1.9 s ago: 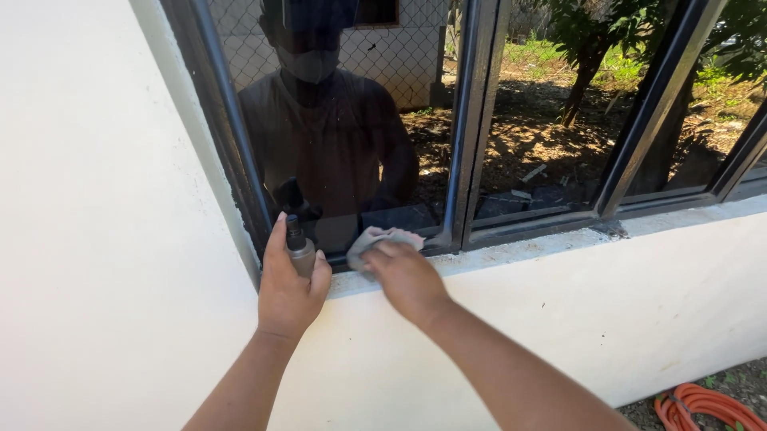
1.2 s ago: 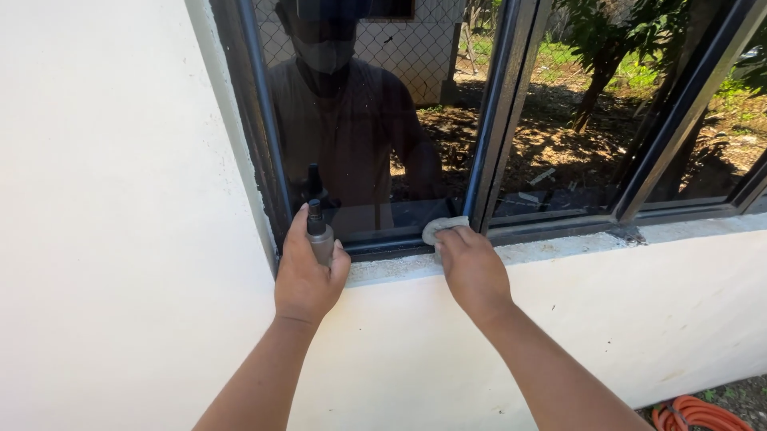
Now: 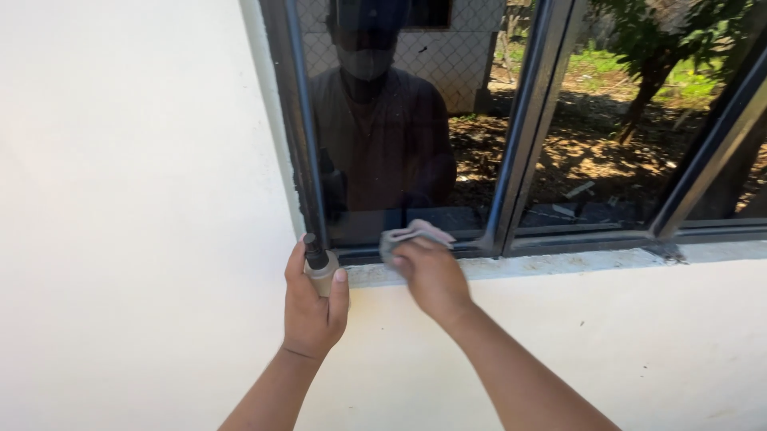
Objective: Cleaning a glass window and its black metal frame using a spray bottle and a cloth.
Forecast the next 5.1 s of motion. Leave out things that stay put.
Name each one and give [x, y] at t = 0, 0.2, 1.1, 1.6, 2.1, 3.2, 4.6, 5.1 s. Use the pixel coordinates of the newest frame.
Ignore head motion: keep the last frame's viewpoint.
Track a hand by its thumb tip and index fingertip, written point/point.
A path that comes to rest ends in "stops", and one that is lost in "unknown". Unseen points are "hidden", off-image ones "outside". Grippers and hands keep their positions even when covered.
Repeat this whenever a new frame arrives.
small clear spray bottle with black nozzle: [320, 273] [288, 275] [501, 222] [525, 224] [533, 234] [545, 213] [555, 212] [555, 212]
gray and pink cleaning cloth: [413, 238] [360, 234] [556, 227] [588, 236] [553, 233] [604, 211] [415, 37] [352, 163]
left hand: [340, 274]/[304, 240] [309, 278]/[271, 247] [507, 234]/[489, 197] [525, 239]/[509, 184] [531, 244]/[521, 190] [551, 228]/[519, 200] [314, 109]/[317, 67] [289, 119]/[296, 67]
right hand: [395, 259]/[395, 256] [339, 257]/[338, 253] [597, 225]/[587, 219] [618, 230]/[609, 217] [583, 231]/[575, 215] [654, 207]/[640, 200] [403, 54]/[403, 31] [356, 196]/[332, 165]

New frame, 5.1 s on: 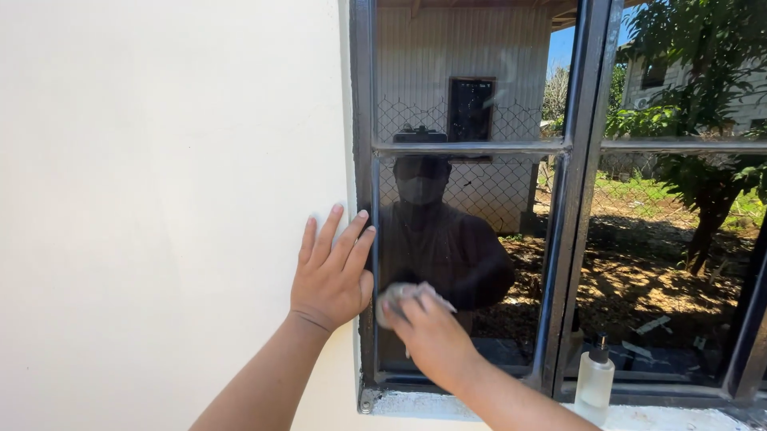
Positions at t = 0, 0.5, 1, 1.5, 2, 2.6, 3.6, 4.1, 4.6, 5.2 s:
gray and pink cleaning cloth: [407, 302] [411, 195] [407, 210] [408, 174] [411, 222] [405, 357] [472, 354] [472, 190] [469, 177] [571, 173]
left hand: [359, 267]/[370, 229] [360, 270]/[366, 219] [363, 274]/[369, 222] [372, 282]/[377, 229] [376, 286]/[381, 238] [376, 290]/[381, 249] [387, 290]/[394, 250] [398, 293]/[404, 254] [395, 287]/[400, 248] [408, 202]/[415, 164]
right hand: [409, 333]/[389, 303] [410, 225]/[397, 196] [400, 235]/[390, 211] [402, 178]/[409, 167] [401, 233]/[403, 220] [397, 370]/[402, 358] [464, 384]/[450, 364] [456, 205]/[469, 187] [460, 202]/[460, 172] [573, 187]/[575, 176]

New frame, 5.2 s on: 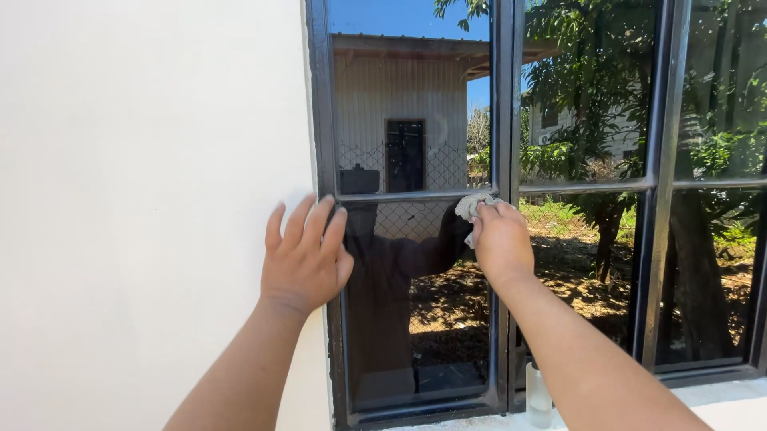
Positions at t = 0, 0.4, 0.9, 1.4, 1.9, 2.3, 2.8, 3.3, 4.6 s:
gray and pink cleaning cloth: [476, 208] [451, 201] [398, 205] [476, 202] [373, 209] [468, 213] [506, 292] [450, 343] [338, 268]
left hand: [337, 245]/[341, 209] [341, 246]/[339, 211] [339, 248]/[338, 211] [338, 251]/[340, 216] [343, 258]/[347, 218] [343, 259]/[346, 220] [344, 257]/[346, 221] [447, 324]/[444, 322] [367, 287]/[364, 265]
right hand: [479, 220]/[480, 210] [447, 206]/[451, 202] [402, 234]/[392, 207] [474, 223]/[469, 199] [362, 240]/[356, 214] [472, 244]/[460, 216] [506, 305]/[503, 291] [466, 309]/[449, 298] [421, 250]/[420, 236]

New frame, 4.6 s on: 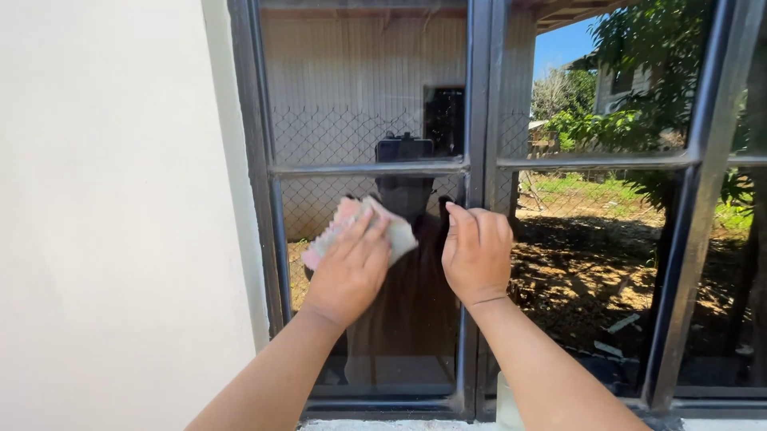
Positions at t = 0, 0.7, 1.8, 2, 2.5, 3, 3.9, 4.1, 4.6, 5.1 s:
gray and pink cleaning cloth: [360, 235] [387, 275] [406, 191] [408, 194] [409, 211] [411, 225] [412, 184] [408, 223] [389, 319] [380, 334]
left hand: [389, 257]/[388, 233] [407, 304]/[425, 278] [437, 220]/[448, 194] [438, 223]/[449, 199] [441, 245]/[451, 221] [443, 260]/[452, 238] [444, 207]/[449, 192] [437, 249]/[446, 232] [412, 344]/[427, 326] [400, 364]/[415, 341]
right hand: [449, 221]/[449, 206] [473, 238]/[481, 204] [473, 240]/[481, 205] [474, 239]/[482, 207] [477, 241]/[485, 207] [479, 241]/[488, 208] [483, 241]/[492, 207] [482, 242]/[491, 209] [462, 252]/[467, 225] [427, 382]/[429, 371]

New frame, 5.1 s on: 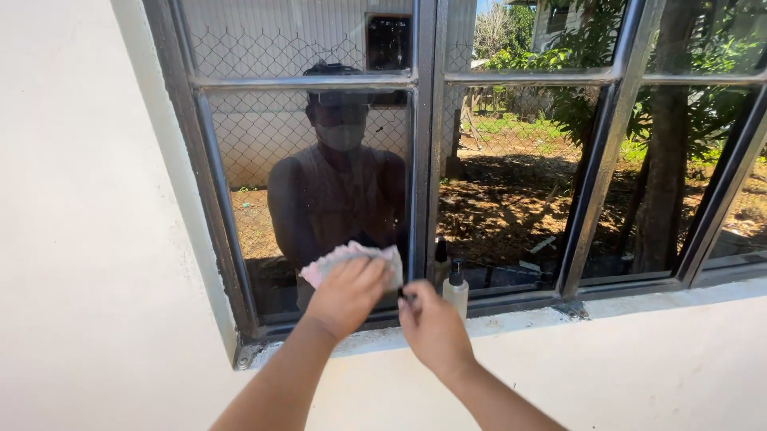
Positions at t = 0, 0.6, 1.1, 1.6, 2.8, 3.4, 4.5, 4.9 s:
gray and pink cleaning cloth: [354, 263] [354, 216] [361, 185] [362, 262] [325, 170] [360, 210] [381, 299] [380, 301]
left hand: [374, 290]/[389, 267] [385, 242]/[391, 233] [392, 205]/[390, 201] [392, 282]/[399, 273] [347, 207]/[360, 186] [377, 232]/[389, 216] [407, 321]/[406, 310] [389, 320]/[400, 313]
right hand: [401, 303]/[402, 294] [416, 248]/[425, 235] [409, 262]/[422, 229] [423, 257]/[423, 233] [411, 252]/[408, 183] [414, 260]/[420, 196] [417, 262]/[422, 199] [419, 266]/[423, 202]

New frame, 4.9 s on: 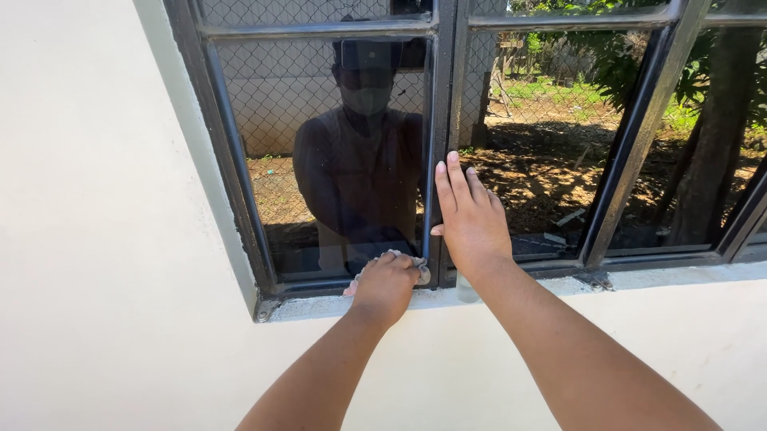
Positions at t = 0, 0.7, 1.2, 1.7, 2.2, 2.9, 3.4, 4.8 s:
small clear spray bottle with black nozzle: [465, 289] [445, 268] [399, 342] [376, 350] [356, 365] [373, 353] [471, 251] [450, 250]
gray and pink cleaning cloth: [393, 266] [362, 287] [338, 302] [326, 313] [324, 313] [339, 321] [349, 327] [322, 320]
left hand: [401, 285]/[413, 279] [332, 270]/[344, 258] [309, 287]/[330, 268] [291, 286]/[325, 282] [288, 285]/[325, 284] [313, 292]/[345, 289] [338, 296]/[349, 294] [310, 284]/[323, 290]
right hand: [433, 233]/[441, 164] [441, 259]/[451, 240] [386, 330]/[399, 275] [361, 343]/[368, 281] [341, 366]/[339, 302] [356, 355]/[356, 295] [454, 244]/[471, 217] [423, 243]/[454, 206]

